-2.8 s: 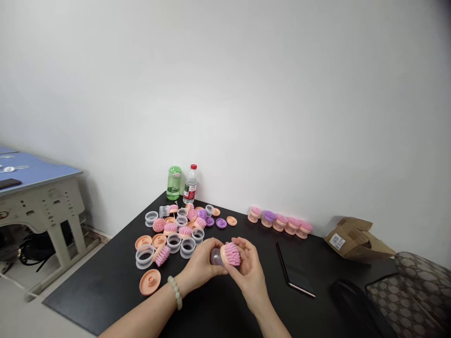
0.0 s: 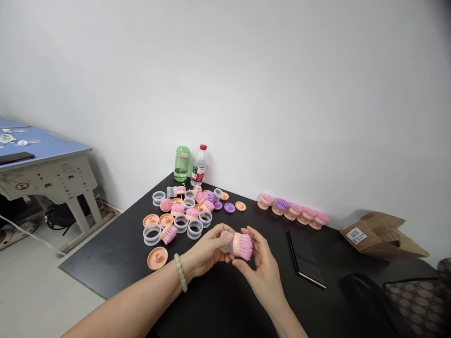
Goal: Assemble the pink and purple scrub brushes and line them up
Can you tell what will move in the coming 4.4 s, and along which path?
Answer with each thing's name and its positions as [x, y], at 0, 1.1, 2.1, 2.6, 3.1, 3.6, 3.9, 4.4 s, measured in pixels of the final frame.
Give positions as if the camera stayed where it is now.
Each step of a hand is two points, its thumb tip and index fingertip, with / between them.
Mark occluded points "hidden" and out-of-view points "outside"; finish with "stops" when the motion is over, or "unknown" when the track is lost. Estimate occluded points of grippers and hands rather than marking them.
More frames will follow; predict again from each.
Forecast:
pink scrub brush head: [243, 246] [243, 243] [212, 205] [198, 201] [204, 213] [221, 234] [223, 233] [225, 238]
clear plastic brush body: [228, 243] [228, 240] [205, 217] [207, 211] [215, 218] [234, 243] [235, 242] [236, 246]
purple round lid: [229, 207] [229, 207] [229, 207] [229, 207] [229, 227] [245, 250] stops
left hand: [237, 234]/[235, 238] [242, 259]/[231, 234] [216, 218]/[209, 199] [209, 207]/[201, 198] [220, 223]/[210, 210] [239, 254]/[228, 231] [242, 253]/[230, 232] [244, 257]/[230, 237]
right hand: [234, 254]/[245, 229] [239, 247]/[248, 226] [242, 240]/[242, 233] [231, 213]/[231, 204] [227, 229]/[227, 222] [237, 256]/[245, 231] [238, 258]/[243, 234] [235, 256]/[244, 238]

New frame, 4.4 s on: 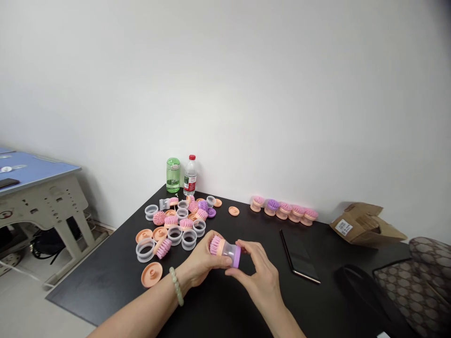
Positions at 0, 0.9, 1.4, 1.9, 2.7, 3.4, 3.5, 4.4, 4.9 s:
pink scrub brush head: [217, 245] [215, 245] [217, 247] [225, 252] [227, 248] [239, 232] [247, 225] [249, 199] [249, 199]
clear plastic brush body: [228, 252] [225, 253] [228, 253] [236, 258] [238, 252] [245, 241] [250, 233] [247, 203] [248, 203]
purple round lid: [237, 256] [235, 259] [238, 258] [242, 260] [243, 254] [249, 245] [253, 237] [245, 206] [246, 206]
left hand: [235, 262]/[223, 244] [232, 252]/[230, 251] [236, 262]/[228, 253] [239, 271]/[231, 244] [236, 262]/[230, 241] [227, 265]/[229, 233] [226, 264]/[229, 233] [223, 277]/[235, 239] [229, 281]/[236, 246]
right hand: [228, 262]/[236, 243] [233, 266]/[232, 243] [233, 270]/[237, 245] [238, 245]/[232, 260] [237, 244]/[231, 251] [239, 244]/[239, 235] [245, 234]/[247, 230] [248, 208]/[253, 207] [236, 208]/[239, 204]

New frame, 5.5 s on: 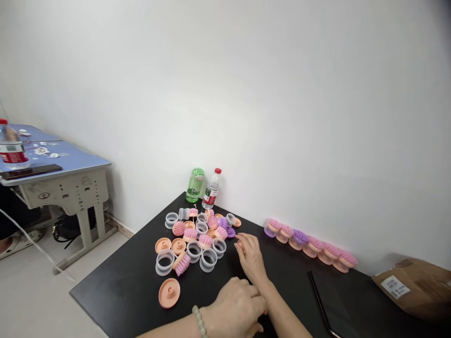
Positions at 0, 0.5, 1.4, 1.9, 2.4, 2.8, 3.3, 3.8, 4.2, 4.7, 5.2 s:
pink scrub brush head: [221, 234] [224, 240] [258, 272] [269, 291] [266, 291] [267, 294] [269, 301] [267, 306] [268, 298] [263, 310] [267, 297]
clear plastic brush body: [219, 248] [219, 248] [238, 289] [245, 278] [247, 283] [249, 286] [252, 291] [248, 293] [251, 293] [245, 295] [256, 290]
left hand: outside/[261, 314] [258, 324]/[254, 312] [236, 309]/[243, 280] [245, 294]/[248, 273] [252, 304]/[256, 281] [258, 309]/[257, 281] [269, 295]/[257, 288] [259, 270]/[254, 296] [264, 278]/[257, 288] [259, 271]/[255, 300] [276, 313]/[263, 281]
right hand: [238, 243]/[232, 236] [230, 257]/[214, 250] [256, 278]/[256, 262] [266, 296]/[261, 275] [265, 298]/[261, 278] [265, 300]/[260, 282] [268, 306]/[261, 285] [267, 308]/[259, 290] [266, 303]/[263, 285] [272, 312]/[257, 302] [264, 293]/[262, 278]

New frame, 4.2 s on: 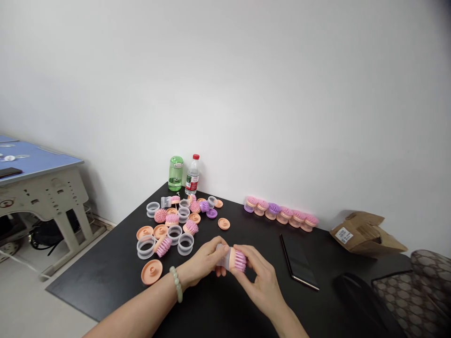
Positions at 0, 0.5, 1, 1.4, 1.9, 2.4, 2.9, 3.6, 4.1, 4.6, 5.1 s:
pink scrub brush head: [237, 260] [231, 269] [240, 260] [240, 256] [240, 257] [236, 256] [211, 224] [191, 215] [214, 238] [220, 242] [218, 241]
clear plastic brush body: [223, 258] [219, 261] [226, 255] [224, 252] [224, 253] [219, 254] [212, 238] [203, 222] [225, 247] stops
peach round lid: [223, 223] [223, 223] [223, 223] [223, 223] [223, 223] [223, 223] [223, 223] [221, 224] [227, 258] [233, 254] [235, 253]
left hand: [232, 244]/[229, 254] [228, 240]/[227, 263] [238, 268]/[233, 246] [235, 258]/[230, 250] [235, 253]/[229, 250] [230, 270]/[230, 247] [220, 235]/[211, 221] [207, 220]/[199, 212] [228, 251]/[217, 231] [231, 257]/[221, 235] [231, 247]/[222, 242]
right hand: [236, 264]/[233, 250] [239, 269]/[224, 263] [235, 256]/[235, 246] [234, 262]/[235, 244] [233, 266]/[237, 242] [230, 270]/[232, 241] [238, 250]/[237, 241] [220, 227]/[219, 221] [224, 266]/[225, 240] [221, 267]/[230, 239] [228, 260]/[236, 241]

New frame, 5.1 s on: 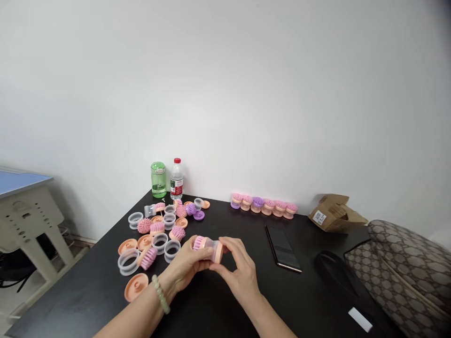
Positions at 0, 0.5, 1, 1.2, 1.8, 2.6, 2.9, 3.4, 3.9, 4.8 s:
pink scrub brush head: [199, 244] [198, 248] [202, 250] [206, 253] [203, 249] [211, 249] [223, 224] [227, 198] stops
clear plastic brush body: [211, 249] [207, 255] [214, 254] [218, 256] [215, 252] [215, 257] [222, 232] [226, 203] stops
peach round lid: [218, 253] [216, 258] [223, 254] [225, 259] [221, 255] [218, 261] [221, 235] [225, 205] stops
purple scrub brush head: [191, 209] [191, 209] [191, 209] [191, 209] [191, 209] [191, 209] [191, 209] [191, 209] [191, 209] [197, 224]
left hand: [215, 248]/[208, 244] [214, 246]/[215, 255] [220, 270]/[209, 247] [222, 270]/[215, 247] [216, 261]/[210, 241] [206, 267]/[214, 234] [210, 270]/[216, 234] [208, 279]/[220, 239] [226, 299]/[225, 276] [221, 281]/[218, 269]
right hand: [212, 262]/[219, 241] [219, 263]/[212, 250] [215, 263]/[219, 247] [222, 243]/[221, 262] [220, 247]/[215, 247] [216, 262]/[213, 251] [220, 233]/[225, 233] [225, 206]/[230, 204] [210, 216]/[210, 213] [200, 228]/[194, 219]

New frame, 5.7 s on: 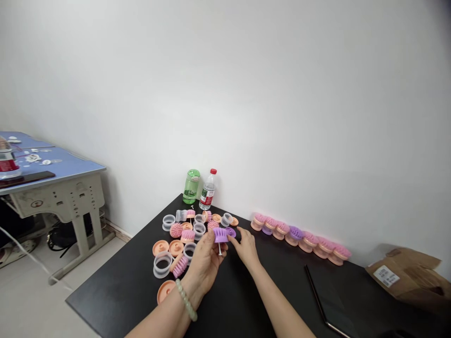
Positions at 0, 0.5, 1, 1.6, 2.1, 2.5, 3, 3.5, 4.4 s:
purple scrub brush head: [221, 236] [192, 226] [198, 227] [240, 258] [243, 265] [247, 271] [249, 275] [246, 279] [245, 274]
clear plastic brush body: [203, 265] [203, 265] [201, 281] [261, 277] [254, 277] [257, 284] [259, 284] [257, 294] [256, 284]
left hand: [214, 228]/[222, 233] [193, 220]/[192, 226] [204, 222]/[199, 225] [247, 261]/[240, 252] [249, 273]/[241, 258] [259, 286]/[242, 261] [264, 297]/[248, 261] [254, 274]/[246, 279] [256, 269]/[247, 271]
right hand: [231, 236]/[233, 228] [205, 239]/[204, 240] [197, 299]/[193, 282] [263, 283]/[260, 293] [257, 285]/[249, 284] [248, 289]/[251, 280] [253, 289]/[268, 272] [265, 300]/[255, 280] [258, 294]/[260, 275]

